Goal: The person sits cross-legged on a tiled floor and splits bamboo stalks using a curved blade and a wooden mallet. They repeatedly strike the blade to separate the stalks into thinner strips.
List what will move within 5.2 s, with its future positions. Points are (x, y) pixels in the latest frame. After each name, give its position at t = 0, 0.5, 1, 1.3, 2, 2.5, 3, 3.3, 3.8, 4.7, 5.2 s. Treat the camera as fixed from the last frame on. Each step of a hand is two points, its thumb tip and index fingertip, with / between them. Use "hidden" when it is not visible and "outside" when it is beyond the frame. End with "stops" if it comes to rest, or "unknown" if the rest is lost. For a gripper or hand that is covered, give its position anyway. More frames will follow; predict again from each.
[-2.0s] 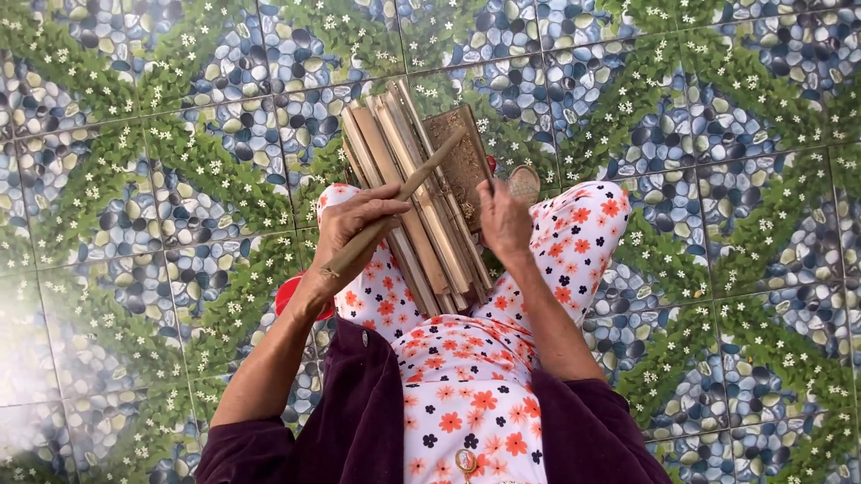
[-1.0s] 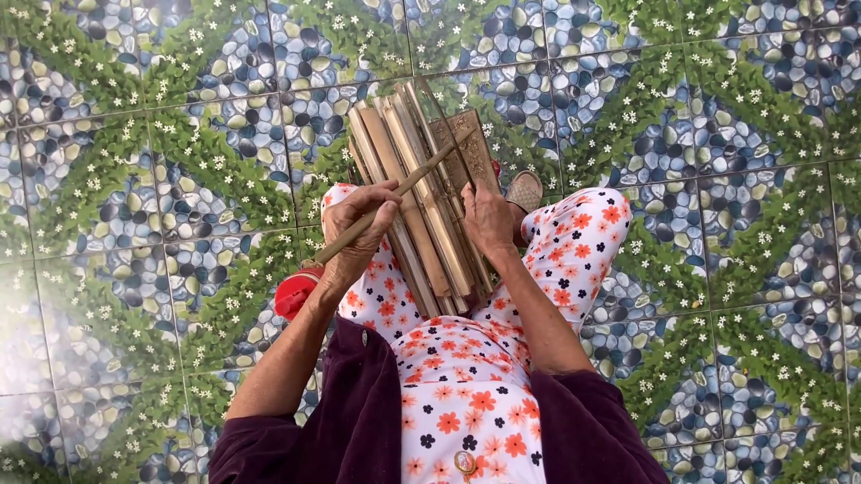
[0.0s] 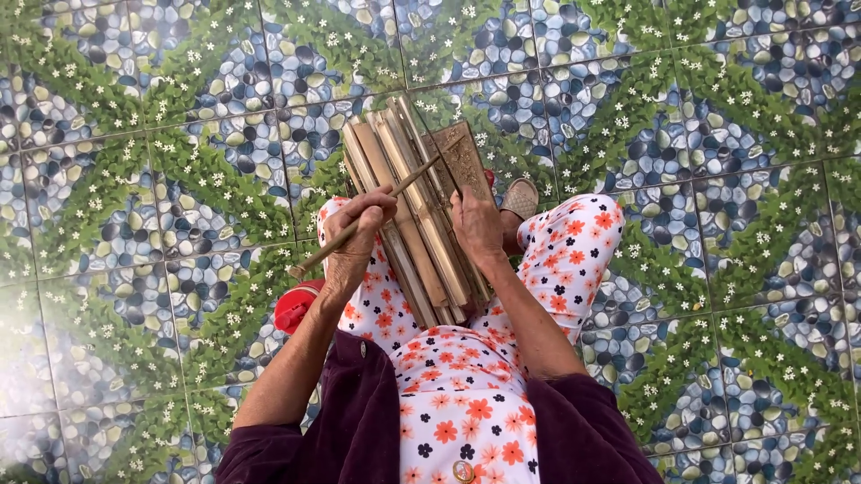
long-handled curved billhook: (474, 221) (482, 219) (482, 223) (492, 221) (496, 229) (525, 224) (547, 202) (512, 237) (549, 209) (517, 240) (539, 209)
split bamboo strip with pale inner face: (387, 199) (391, 196) (387, 197) (379, 200) (388, 200) (406, 202) (403, 225) (408, 209) (397, 221) (390, 216) (385, 242)
left hand: (383, 207)/(394, 202) (383, 208)/(393, 202) (377, 206)/(389, 203) (361, 219)/(376, 214) (366, 226)/(383, 224) (381, 241)/(397, 239) (356, 283)/(371, 282) (394, 242)/(402, 243) (351, 282)/(353, 276) (379, 249)/(379, 256) (347, 290)/(352, 288)
right hand: (455, 199)/(456, 201) (466, 196)/(469, 188) (464, 197)/(469, 201) (477, 184)/(479, 183) (476, 189)/(480, 195) (512, 184)/(507, 194) (539, 166)/(531, 178) (489, 203)/(493, 210) (541, 172)/(532, 182) (503, 197)/(500, 208) (529, 179)/(522, 182)

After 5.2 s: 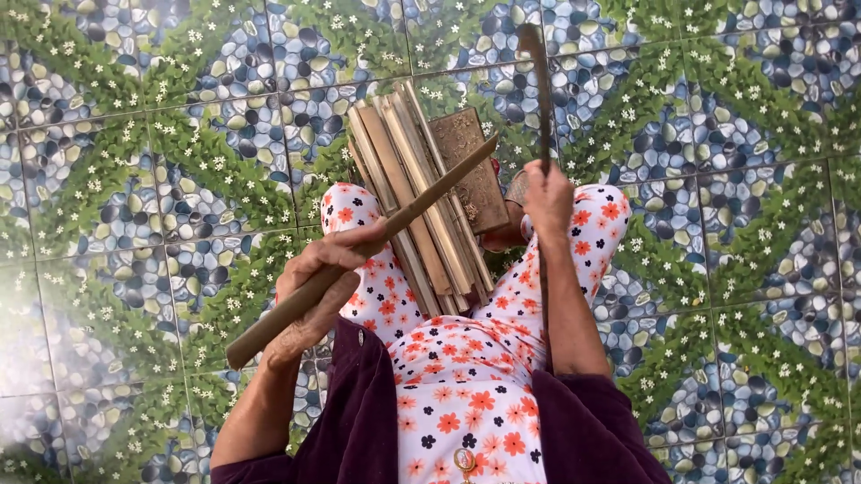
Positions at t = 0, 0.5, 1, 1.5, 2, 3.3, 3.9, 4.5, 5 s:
long-handled curved billhook: (545, 199) (521, 231) (526, 222) (532, 229) (525, 219) (533, 207) (549, 170) (549, 175) (568, 156)
split bamboo strip with pale inner face: (393, 225) (366, 167) (390, 137) (396, 173) (416, 190) (428, 194) (418, 205) (422, 196) (432, 203)
left hand: (354, 272)/(359, 269) (319, 154)/(320, 130) (407, 165)/(419, 161) (395, 194)/(407, 203) (408, 219)/(418, 231) (416, 234)/(427, 221) (406, 237)/(414, 209) (408, 241)/(412, 211) (406, 262)/(413, 225)
right hand: (536, 168)/(528, 171) (485, 208)/(484, 201) (505, 193)/(496, 204) (502, 198)/(504, 194) (491, 195)/(488, 180) (489, 189)/(486, 176) (519, 139)/(527, 139) (496, 151)/(510, 138) (530, 109)/(540, 114)

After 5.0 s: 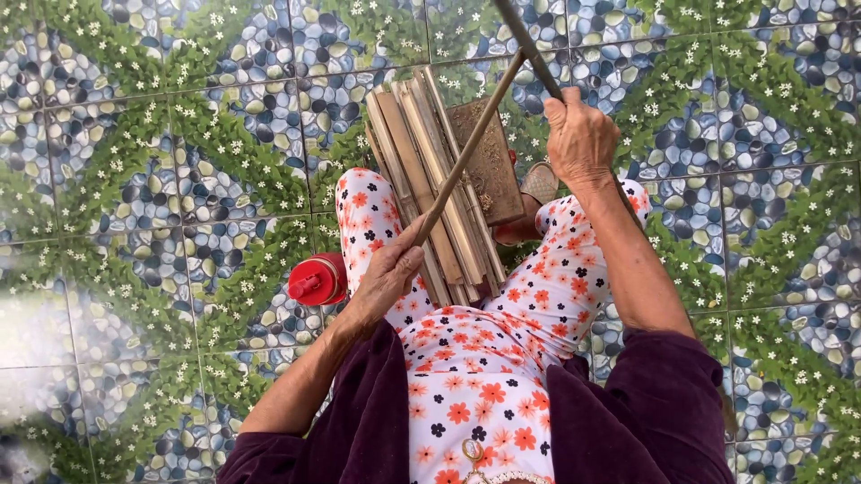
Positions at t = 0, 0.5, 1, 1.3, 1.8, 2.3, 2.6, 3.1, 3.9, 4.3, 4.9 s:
long-handled curved billhook: (587, 148) (564, 183) (558, 192) (575, 169) (553, 206) (566, 181) (568, 186) (551, 205) (555, 190) (549, 188) (583, 144)
split bamboo strip with pale inner face: (447, 191) (451, 174) (447, 179) (441, 195) (432, 173) (431, 188) (430, 191) (433, 181) (419, 185) (412, 185) (339, 199)
left hand: (419, 248)/(427, 213) (427, 224)/(436, 192) (428, 217)/(435, 186) (422, 238)/(428, 207) (429, 211)/(422, 169) (425, 242)/(413, 201) (421, 241)/(411, 205) (426, 228)/(414, 193) (400, 227)/(407, 185) (399, 237)/(392, 188) (369, 236)/(343, 207)
right hand: (550, 98)/(560, 104) (508, 162)/(524, 145) (501, 175)/(511, 154) (524, 138)/(534, 123) (487, 190)/(493, 170) (509, 149)/(516, 137) (502, 156)/(509, 149) (469, 189)/(480, 173) (481, 158)/(495, 151) (480, 159)/(493, 161) (547, 92)/(537, 94)

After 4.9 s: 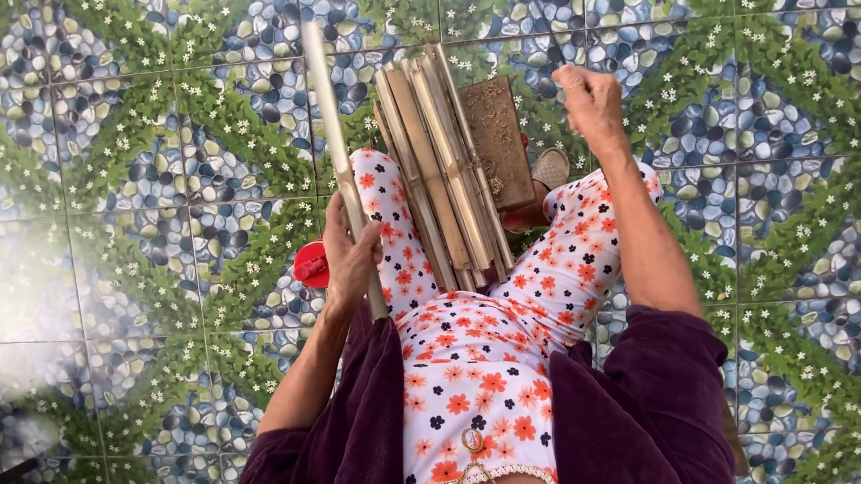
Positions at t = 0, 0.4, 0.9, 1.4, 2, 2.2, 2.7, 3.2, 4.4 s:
long-handled curved billhook: (599, 128) (611, 125) (586, 137) (518, 158) (501, 147) (506, 149) (537, 152) (565, 173) (564, 188)
split bamboo strip with pale inner face: (346, 179) (430, 165) (445, 178) stops
left hand: (376, 218)/(349, 188) (448, 203)/(423, 175) (470, 224)/(437, 189) (465, 222)/(435, 189) (457, 226)/(448, 197) (457, 227)/(446, 197) (443, 209)/(445, 192) (385, 124)/(372, 104) (380, 115)/(370, 119)
right hand: (563, 72)/(553, 75) (582, 69)/(571, 51) (548, 94)/(538, 82) (489, 91)/(470, 102) (477, 81)/(453, 99) (483, 88)/(460, 107) (512, 94)/(498, 104) (528, 117)/(512, 126) (540, 118)/(513, 138)

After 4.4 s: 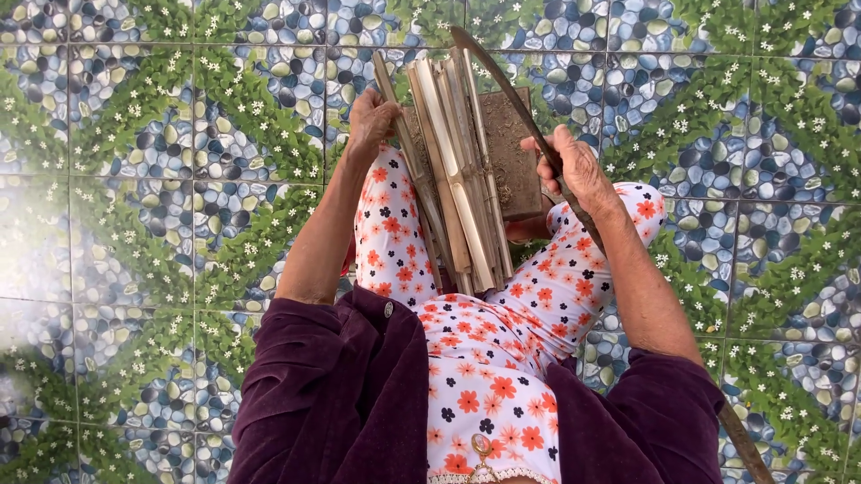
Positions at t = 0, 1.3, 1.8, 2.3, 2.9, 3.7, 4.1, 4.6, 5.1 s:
long-handled curved billhook: (573, 199) (617, 166) (559, 193) (543, 205) (527, 225) (495, 242) (500, 244) (499, 241) (484, 225)
split bamboo strip, tan: (417, 172) (486, 70) (486, 63) (461, 50) (470, 67) (441, 88) (432, 87) (426, 82) (422, 64)
left hand: (398, 107)/(387, 110) (480, 1)/(473, 18) outside (419, 12)/outside (475, 50)/(459, 36) (411, 64)/(393, 45) (394, 65)/(378, 47) (378, 56)/(366, 39) (381, 28)/(369, 14)
right hand: (558, 127)/(528, 144) (621, 108)/(597, 109) (576, 135)/(534, 137) (550, 158)/(517, 139) (522, 177)/(501, 154) (483, 201)/(481, 171) (490, 203)/(496, 177) (490, 200)/(494, 175) (466, 187)/(471, 157)

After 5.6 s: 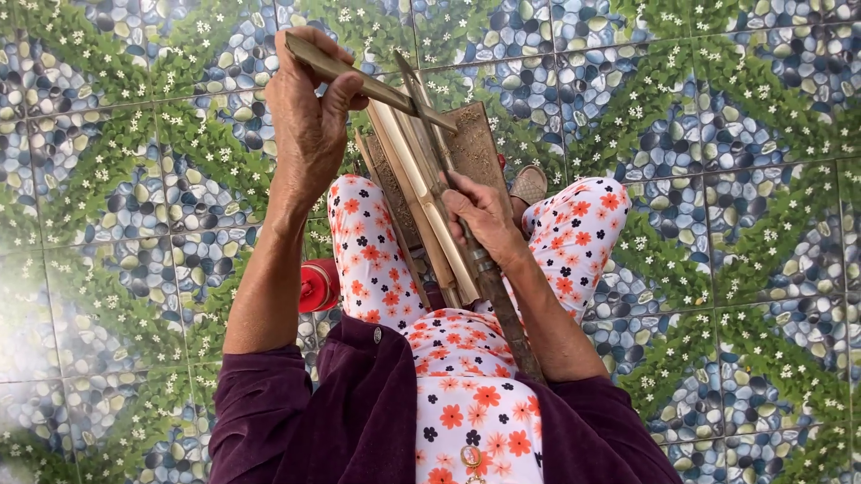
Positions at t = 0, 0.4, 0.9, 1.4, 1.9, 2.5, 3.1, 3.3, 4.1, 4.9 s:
long-handled curved billhook: (472, 235) (476, 229) (498, 226) (492, 211) (498, 228) (491, 221) (500, 223) (502, 215) (499, 235) (492, 234)
split bamboo strip, tan: (383, 91) (368, 84) (378, 89) (399, 82) (410, 81) (420, 100) (423, 103) (416, 97) (409, 98) (413, 103)
left hand: (351, 67)/(338, 52) (325, 50)/(314, 40) (363, 58)/(338, 47) (408, 57)/(377, 44) (411, 51)/(384, 37) (426, 63)/(414, 60) (440, 62)/(427, 53) (440, 68)/(426, 65) (435, 80)/(417, 78) (433, 87)/(416, 61)
right hand: (448, 197)/(441, 172) (451, 186)/(443, 168) (471, 188)/(462, 173) (477, 173)/(460, 163) (477, 179)/(464, 180) (475, 181)/(453, 173) (486, 178)/(472, 178) (498, 172)/(473, 169) (485, 187)/(470, 190) (476, 192)/(459, 189)

